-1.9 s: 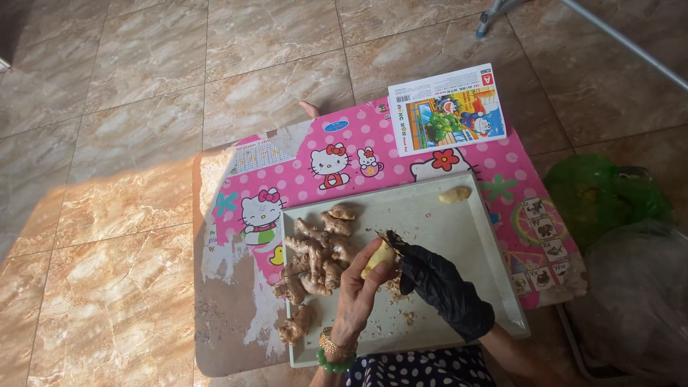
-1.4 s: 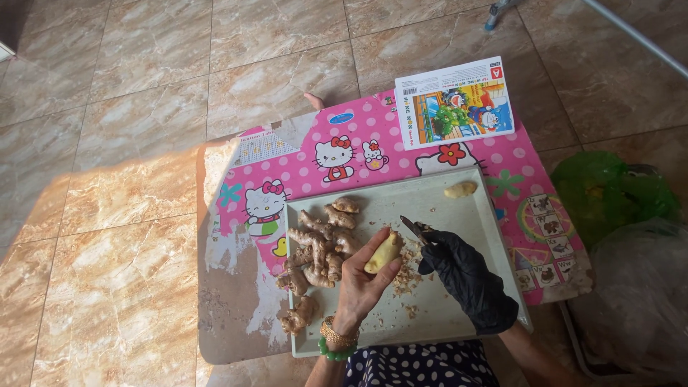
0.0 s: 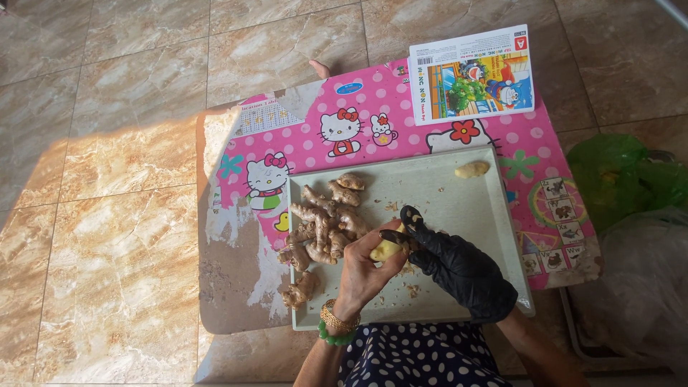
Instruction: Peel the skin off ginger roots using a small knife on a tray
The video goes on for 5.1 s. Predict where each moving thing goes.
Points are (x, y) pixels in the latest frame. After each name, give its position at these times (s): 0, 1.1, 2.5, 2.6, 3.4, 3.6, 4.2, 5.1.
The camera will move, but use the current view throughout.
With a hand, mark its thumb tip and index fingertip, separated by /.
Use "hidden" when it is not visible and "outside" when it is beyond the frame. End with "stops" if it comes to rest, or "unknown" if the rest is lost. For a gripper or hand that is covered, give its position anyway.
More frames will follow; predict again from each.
partly peeled ginger root: (387, 247) (384, 247) (384, 242) (382, 236) (385, 237) (397, 237) (389, 230) (390, 237)
small knife with yellow handle: (401, 239) (396, 235) (414, 215) (414, 218) (395, 234) (408, 215) (399, 238) (398, 238)
left hand: (406, 253)/(401, 231) (399, 245)/(395, 218) (405, 254)/(394, 223) (398, 247)/(389, 218) (397, 246)/(384, 216) (408, 257)/(392, 223) (393, 246)/(384, 209) (402, 252)/(387, 214)
right hand: (417, 260)/(409, 223) (407, 260)/(408, 232) (434, 233)/(422, 224) (431, 228)/(419, 215) (401, 263)/(403, 216) (406, 251)/(412, 220) (418, 262)/(409, 220) (408, 254)/(399, 233)

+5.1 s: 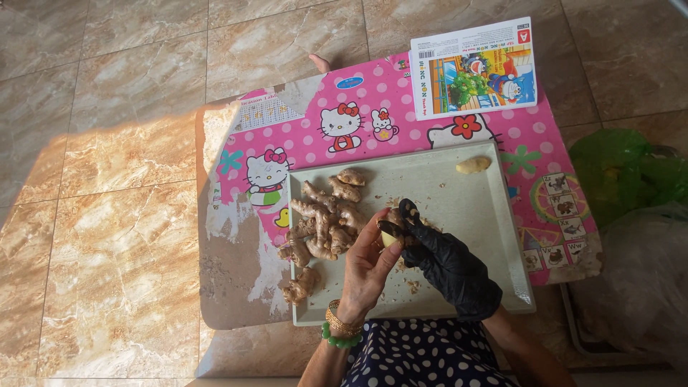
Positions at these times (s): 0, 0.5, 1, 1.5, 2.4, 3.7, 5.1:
partly peeled ginger root: (391, 232) (394, 228) (398, 248) (390, 234) (390, 232) (388, 231) (385, 234)
small knife with yellow handle: (399, 233) (410, 214) (419, 226) (417, 218) (393, 230) (422, 206) (393, 244)
left hand: (403, 247)/(388, 209) (397, 244)/(387, 207) (395, 258)/(396, 226) (392, 245)/(395, 218) (402, 243)/(404, 237) (387, 245)/(386, 217) (395, 250)/(389, 222)
right hand: (409, 250)/(401, 229) (423, 254)/(410, 226) (436, 250)/(424, 242) (439, 246)/(425, 233) (410, 246)/(409, 211) (432, 240)/(420, 209) (414, 263)/(410, 220)

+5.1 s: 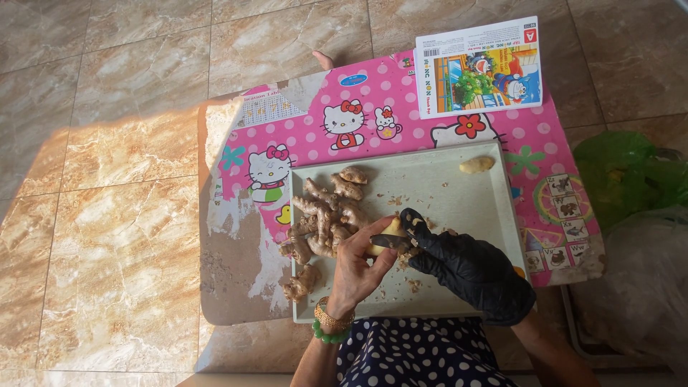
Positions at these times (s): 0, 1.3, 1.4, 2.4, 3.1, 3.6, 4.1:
small knife with yellow handle: (394, 243) (397, 239) (397, 240) (404, 227) (391, 239) (396, 232) (394, 243)
right hand: (416, 263)/(412, 218) (416, 260)/(409, 222) (418, 261)/(411, 222) (425, 275)/(426, 236) (413, 262)/(406, 230) (419, 258)/(414, 234) (413, 260)/(408, 215)

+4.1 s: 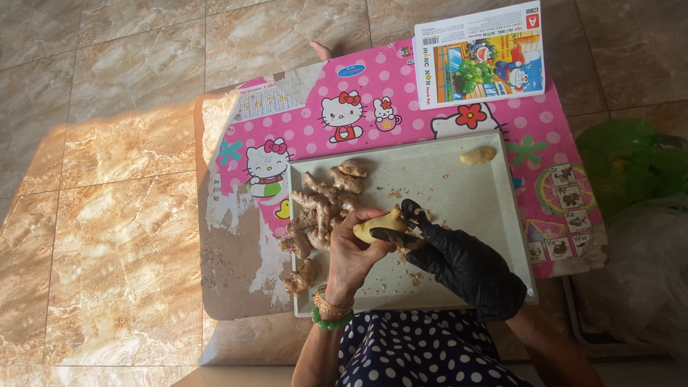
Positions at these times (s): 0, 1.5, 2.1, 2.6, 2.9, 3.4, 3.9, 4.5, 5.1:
partly peeled ginger root: (380, 226) (384, 228) (383, 225) (384, 226) (383, 227) (393, 222) (398, 221) stops
small knife with yellow handle: (394, 238) (412, 217) (401, 240) (400, 241) (396, 242) (421, 223) (426, 218) (399, 235) (401, 228)
left hand: (398, 240)/(384, 216) (402, 241)/(389, 219) (392, 238)/(382, 215) (391, 237)/(383, 219) (394, 241)/(384, 220) (382, 222)/(385, 209) (397, 234)/(393, 195) (394, 237)/(391, 195) (399, 231)/(393, 198)
right hand: (413, 256)/(409, 210) (431, 251)/(419, 230) (421, 260)/(412, 214) (423, 263)/(417, 231) (418, 262)/(410, 216) (440, 248)/(434, 229) (439, 246)/(441, 205) (420, 260)/(422, 222) (427, 256)/(419, 233)

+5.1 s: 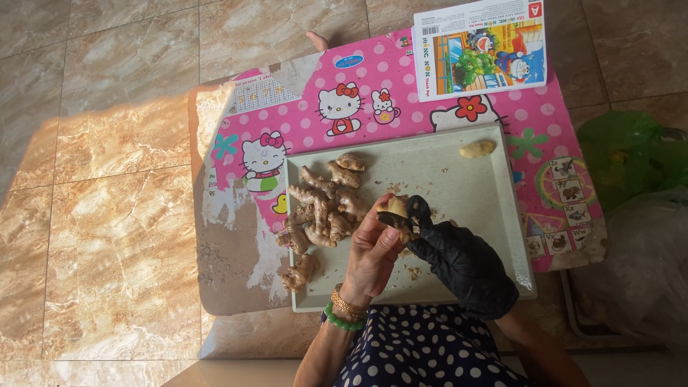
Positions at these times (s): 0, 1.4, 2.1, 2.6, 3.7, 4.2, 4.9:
small knife with yellow handle: (399, 224) (396, 223) (395, 223) (390, 217) (398, 224) (422, 214) (397, 226)
right hand: (426, 252)/(417, 229) (416, 246)/(412, 210) (419, 247)/(415, 219) (404, 256)/(407, 217) (415, 262)/(415, 218) (437, 243)/(422, 214) (419, 249)/(412, 215)

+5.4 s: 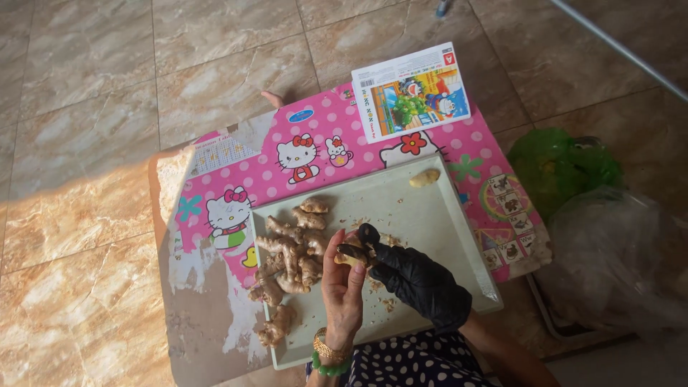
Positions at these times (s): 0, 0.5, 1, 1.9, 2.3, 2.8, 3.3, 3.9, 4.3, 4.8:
partly peeled ginger root: (353, 255) (370, 251) (376, 244) (377, 244) (377, 247) (379, 249) (381, 248) (376, 257) (379, 258) (370, 248)
small knife with yellow handle: (358, 254) (406, 234) (397, 264) (386, 254) (388, 250) (411, 245) (385, 258) (383, 252) (384, 248) (404, 238)
left hand: (364, 266)/(343, 231) (364, 261)/(361, 229) (371, 257)/(365, 220) (378, 260)/(368, 225) (376, 253)/(370, 223) (370, 253)/(368, 227) (385, 268)/(374, 232) (389, 266)/(370, 239) (391, 267)/(373, 246) (360, 252)/(359, 223)
right hand: (379, 274)/(372, 246) (413, 282)/(408, 257) (420, 287)/(414, 255) (409, 276)/(408, 257) (414, 284)/(415, 248) (422, 268)/(425, 247) (409, 287)/(403, 257) (402, 277)/(400, 249) (400, 279)/(398, 256) (418, 266)/(418, 251)

